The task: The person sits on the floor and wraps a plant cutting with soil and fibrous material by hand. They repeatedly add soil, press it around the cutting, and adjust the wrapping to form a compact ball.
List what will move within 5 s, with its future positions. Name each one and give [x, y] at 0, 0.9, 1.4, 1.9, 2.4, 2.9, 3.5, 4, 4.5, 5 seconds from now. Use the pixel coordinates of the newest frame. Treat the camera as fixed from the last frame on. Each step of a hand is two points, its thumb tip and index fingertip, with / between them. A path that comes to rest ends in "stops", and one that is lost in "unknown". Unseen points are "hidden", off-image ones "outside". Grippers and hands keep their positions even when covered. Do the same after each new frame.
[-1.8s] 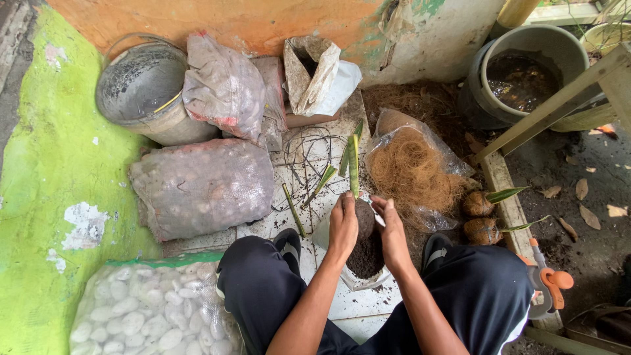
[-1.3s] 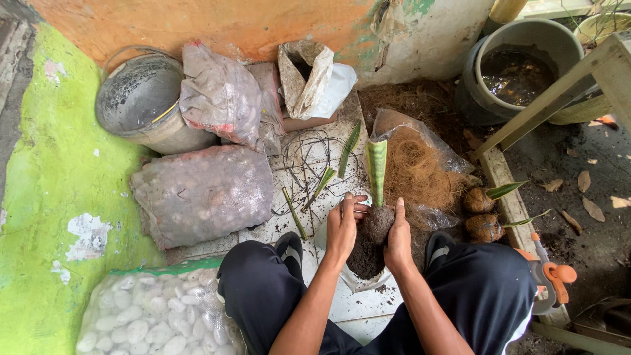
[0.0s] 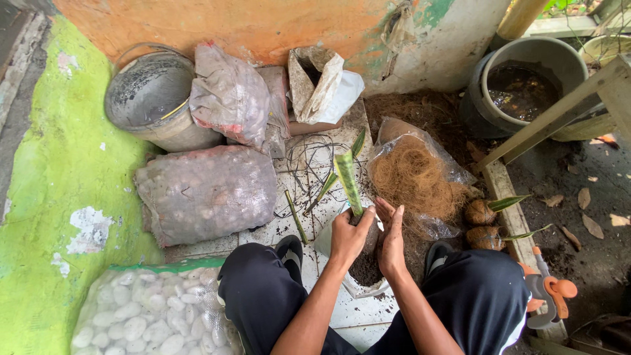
soil ball with snake plant cutting: [367, 233] [370, 230] [366, 235] [378, 238] [370, 238] [367, 238] [365, 243] [372, 239] [385, 230] [383, 239]
left hand: [371, 211]/[371, 220] [337, 200]/[346, 187] [364, 215]/[379, 216] [383, 223]/[386, 221] [370, 215]/[378, 220] [368, 214]/[376, 218] [340, 209]/[343, 196] [345, 206]/[367, 204] [359, 208]/[377, 212] [367, 211]/[377, 212]
right hand: [404, 209]/[378, 199] [378, 216]/[369, 218] [398, 218]/[388, 197] [416, 218]/[402, 202] [413, 214]/[393, 201] [402, 203]/[383, 194] [367, 221]/[357, 224] [379, 216]/[369, 220] [409, 206]/[385, 213] [399, 212]/[384, 211]

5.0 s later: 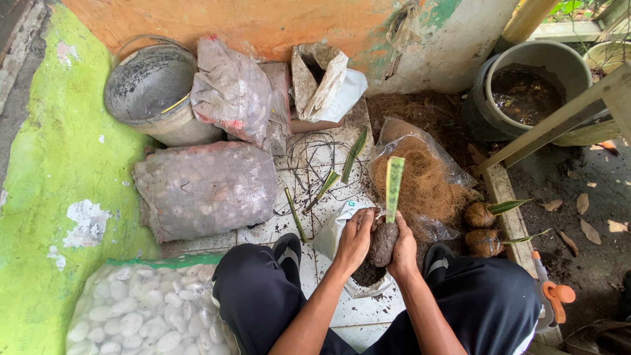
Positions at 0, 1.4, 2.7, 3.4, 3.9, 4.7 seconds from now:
soil ball with snake plant cutting: [384, 240] [369, 245] [393, 246] [380, 239] [379, 237] [375, 235]
left hand: [368, 211]/[378, 213] [347, 216]/[343, 203] [380, 258]/[374, 240] [370, 253]/[368, 249] [352, 237]/[357, 245] [358, 244]/[358, 240]
right hand: [400, 213]/[385, 211] [393, 218]/[364, 225] [423, 223]/[389, 226] [407, 218]/[376, 222] [405, 217]/[377, 220] [400, 214]/[374, 218]

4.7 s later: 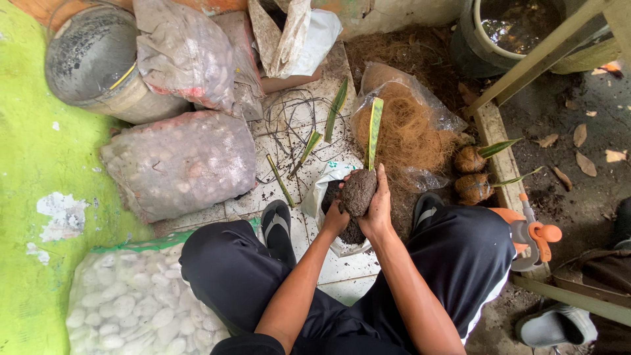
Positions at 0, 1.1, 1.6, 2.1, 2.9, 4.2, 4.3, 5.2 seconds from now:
soil ball with snake plant cutting: [359, 190] [367, 190] [368, 190] [364, 188] [363, 187] [364, 197] [359, 200] [346, 206]
handful of dark soil: hidden hidden hidden [351, 220] [344, 215] [348, 209] [345, 207] hidden
left hand: [348, 200]/[349, 196] [360, 211]/[335, 186] [378, 222]/[354, 200] [356, 199]/[364, 197] [342, 199]/[352, 197] [339, 188]/[353, 187] [337, 184]/[352, 183] [320, 188]/[351, 185]
right hand: [383, 167]/[356, 174] [393, 169]/[365, 174] [393, 168]/[365, 173] [388, 165]/[361, 172] [387, 163]/[360, 170] [373, 174]/[371, 189] [364, 178]/[368, 187] [339, 203]/[354, 184]

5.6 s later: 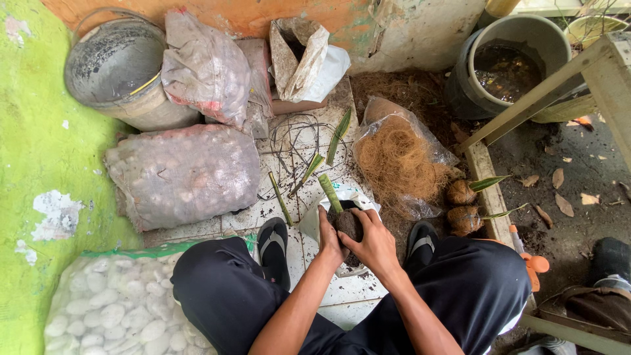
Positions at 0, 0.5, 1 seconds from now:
left hand: [319, 207]/[348, 209] [328, 207]/[352, 207] [333, 203]/[352, 203]
right hand: [341, 236]/[354, 210] [343, 217]/[359, 200] [346, 211]/[349, 200]

